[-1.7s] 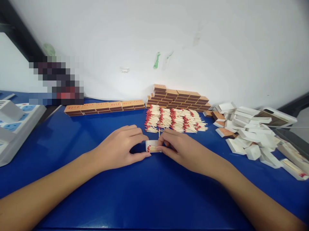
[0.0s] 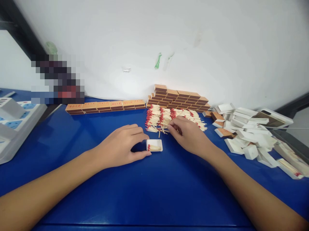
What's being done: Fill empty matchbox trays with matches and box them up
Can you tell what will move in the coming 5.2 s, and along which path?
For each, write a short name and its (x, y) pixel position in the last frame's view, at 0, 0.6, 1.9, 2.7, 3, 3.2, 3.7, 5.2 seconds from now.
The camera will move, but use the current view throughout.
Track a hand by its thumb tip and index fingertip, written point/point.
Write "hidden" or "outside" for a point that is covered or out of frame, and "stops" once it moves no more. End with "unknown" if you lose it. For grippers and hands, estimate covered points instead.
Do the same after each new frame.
red-tipped wooden match: hidden (164, 128) (166, 129) (153, 143) hidden hidden hidden hidden
right hand: (169, 126)/(171, 131) (162, 128)/(168, 133) (168, 131)/(171, 135) (157, 143)/(157, 145) (165, 133)/(166, 136) (168, 132)/(173, 136) (166, 136)/(167, 139) (168, 136)/(170, 140)

